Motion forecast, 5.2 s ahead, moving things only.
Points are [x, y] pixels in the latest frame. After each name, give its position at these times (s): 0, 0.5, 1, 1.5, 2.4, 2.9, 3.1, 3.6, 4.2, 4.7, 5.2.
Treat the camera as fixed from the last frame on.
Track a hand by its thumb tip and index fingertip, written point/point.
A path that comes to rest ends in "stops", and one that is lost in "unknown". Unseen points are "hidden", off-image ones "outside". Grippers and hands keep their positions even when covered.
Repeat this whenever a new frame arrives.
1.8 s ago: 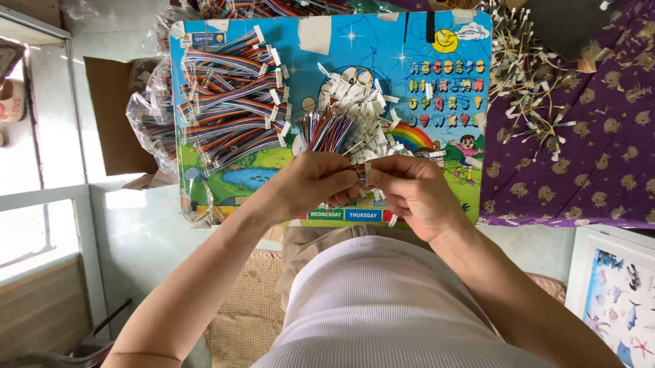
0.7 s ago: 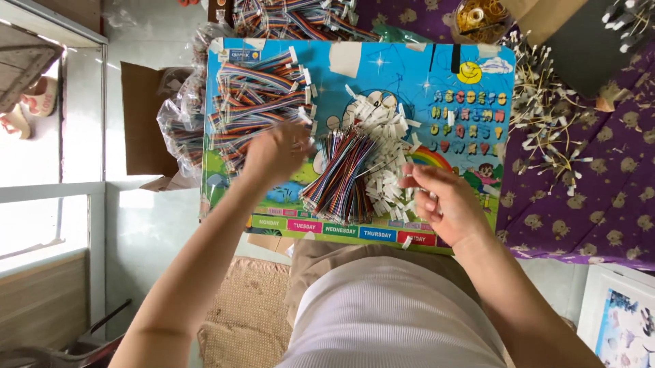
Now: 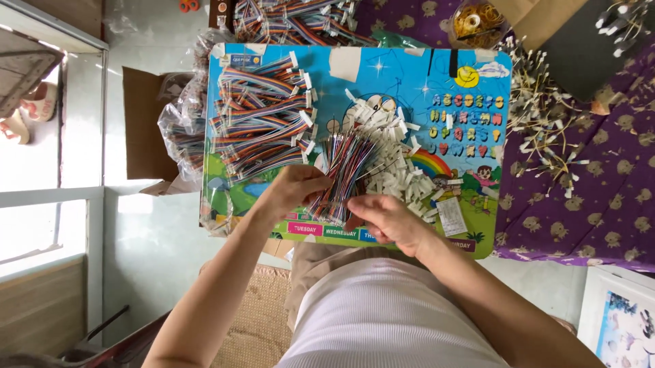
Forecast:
multicolored ribbon cable: hidden [367, 172] [387, 201] [389, 170] [390, 217] [374, 220] [378, 219] [367, 212] [362, 220] [347, 221] [348, 221]
small white plastic connector: hidden hidden hidden hidden hidden hidden hidden [428, 187] [407, 202] stops
left hand: [326, 181]/[328, 189] [373, 209]/[358, 220] [385, 169]/[395, 175] [412, 197]/[407, 213] [437, 194]/[426, 213] [421, 189]/[413, 206] [420, 193]/[419, 203] [403, 185]/[406, 191] [402, 214]/[405, 217] [394, 221]/[397, 218] [397, 225]/[399, 222]
right hand: [350, 207]/[344, 211] [380, 217]/[383, 234] [408, 242]/[429, 255] [417, 226]/[427, 245] [420, 171]/[412, 173] [426, 174]/[413, 168] [416, 177]/[410, 171] [435, 188]/[417, 151] [409, 209]/[398, 198] [416, 208]/[403, 195] [419, 209]/[407, 195]

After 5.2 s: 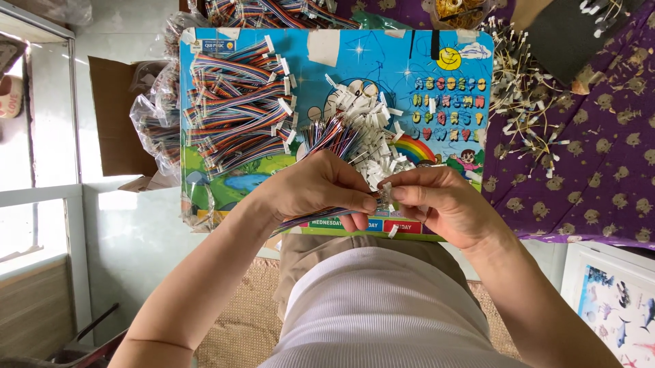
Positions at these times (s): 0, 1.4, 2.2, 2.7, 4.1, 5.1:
small white plastic connector: [388, 191] [383, 198] [381, 195] [380, 195] [376, 197] [375, 201]
left hand: [376, 214]/[378, 211] [372, 207]/[374, 211] [376, 207]/[374, 213] [369, 206]/[373, 220] [361, 188]/[359, 207] [361, 202]/[363, 219]
right hand: [400, 196]/[387, 182] [386, 202]/[378, 193] [383, 198]/[380, 189] [381, 203]/[378, 191] [378, 201]/[375, 190] [368, 201]/[368, 193]

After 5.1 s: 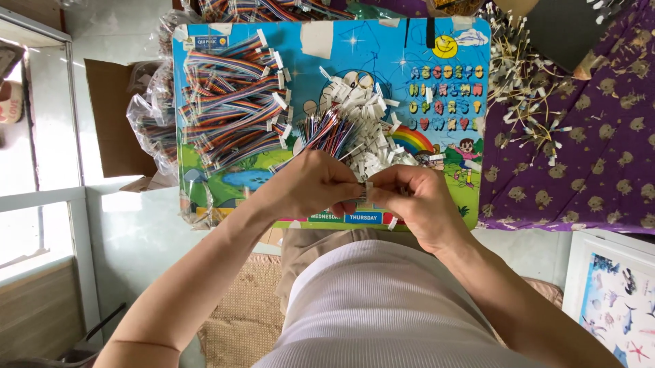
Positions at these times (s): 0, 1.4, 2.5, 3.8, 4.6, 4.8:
multicolored ribbon cable: [325, 196] [326, 187] [245, 95] stops
multicolored ribbon cable: hidden hidden [319, 134] [348, 193] [354, 206] [351, 206]
small white plastic connector: [369, 191] [365, 178] [280, 63] stops
left hand: [355, 192]/[359, 209] [355, 183]/[339, 192] [323, 163]/[326, 165] [368, 165]/[367, 176] [387, 186]/[376, 207] [388, 186]/[376, 207]
right hand: [363, 192]/[363, 184] [367, 180]/[364, 172] [323, 191]/[318, 203] [395, 153]/[390, 180] [378, 147]/[370, 162] [387, 144]/[395, 188]

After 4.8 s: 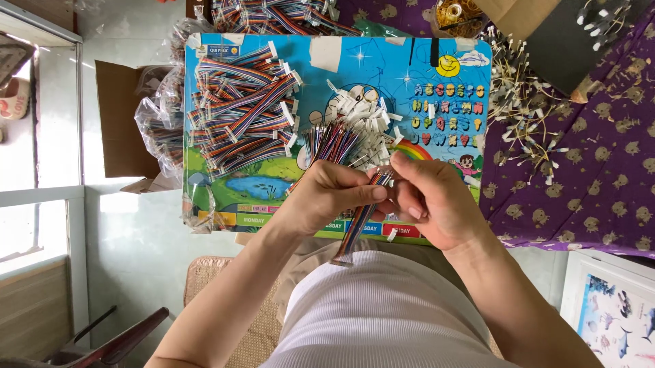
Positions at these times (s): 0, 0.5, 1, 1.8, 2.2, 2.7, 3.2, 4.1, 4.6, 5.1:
multicolored ribbon cable: [359, 217] [357, 216] [355, 215] [356, 224] [355, 223] [357, 215] [340, 195] [344, 202] [337, 205] [337, 204]
small white plastic connector: hidden hidden hidden hidden hidden hidden [414, 196] [399, 186] stops
left hand: [397, 199]/[385, 219] [389, 198]/[380, 214] [386, 194]/[385, 205] [387, 206]/[383, 216] [388, 206]/[378, 219] [390, 188]/[391, 192] [373, 163]/[378, 170] [387, 195]/[391, 197] [378, 203]/[377, 203] [377, 203]/[375, 204]
right hand: [396, 158]/[402, 201] [392, 159]/[396, 211] [399, 163]/[390, 206] [391, 171]/[392, 220] [379, 168]/[385, 209] [393, 156]/[386, 196] [411, 182]/[394, 150] [399, 193]/[386, 180] [406, 191]/[390, 175] [406, 192]/[393, 175]

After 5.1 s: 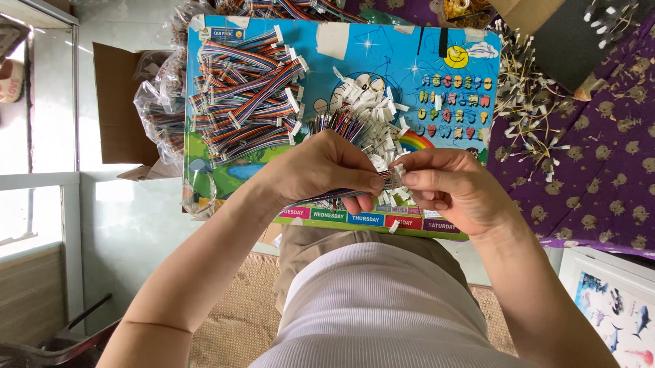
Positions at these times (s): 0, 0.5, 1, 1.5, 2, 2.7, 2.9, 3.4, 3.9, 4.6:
small white plastic connector: [400, 175] [399, 175] [400, 174] [398, 177] [394, 180] [386, 177] [386, 177] [385, 181] [384, 182] [390, 176]
left hand: [383, 191]/[380, 192] [383, 190]/[381, 192] [384, 188]/[383, 192] [383, 187]/[382, 189] [381, 193]/[383, 193] [380, 187]/[377, 194] [377, 183]/[379, 198] [375, 183]/[380, 197] [371, 173]/[366, 189] [369, 176]/[368, 175]
right hand: [410, 181]/[398, 165] [408, 182]/[396, 165] [410, 182]/[396, 164] [409, 183]/[395, 167] [399, 186]/[392, 172] [384, 184]/[384, 172] [387, 186]/[383, 175] [385, 187]/[382, 177] [385, 188]/[380, 178] [395, 181]/[384, 174]

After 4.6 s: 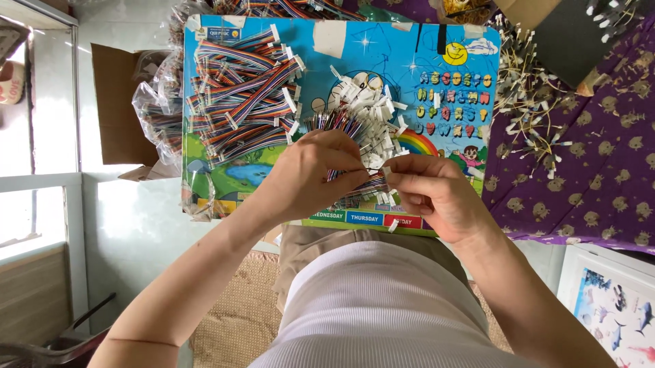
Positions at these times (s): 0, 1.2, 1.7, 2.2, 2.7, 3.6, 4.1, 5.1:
multicolored ribbon cable: [346, 187] [351, 182] [351, 177] [342, 184] [346, 175] [346, 172] [344, 171] [254, 101]
small white plastic connector: [388, 176] [387, 178] [388, 178] [383, 180] [384, 172] [380, 167] [374, 167] [276, 63]
left hand: [367, 177]/[366, 176] [370, 168]/[361, 174] [364, 163]/[364, 159] [370, 180]/[366, 195] [369, 173]/[365, 186] [366, 176]/[361, 186] [365, 176]/[354, 181] [331, 177]/[337, 180]
right hand: [393, 181]/[382, 174] [390, 184]/[382, 176] [389, 185]/[382, 175] [382, 186]/[379, 179] [385, 180]/[381, 170] [379, 173]/[377, 163] [373, 171]/[373, 164] [354, 189]/[348, 205]

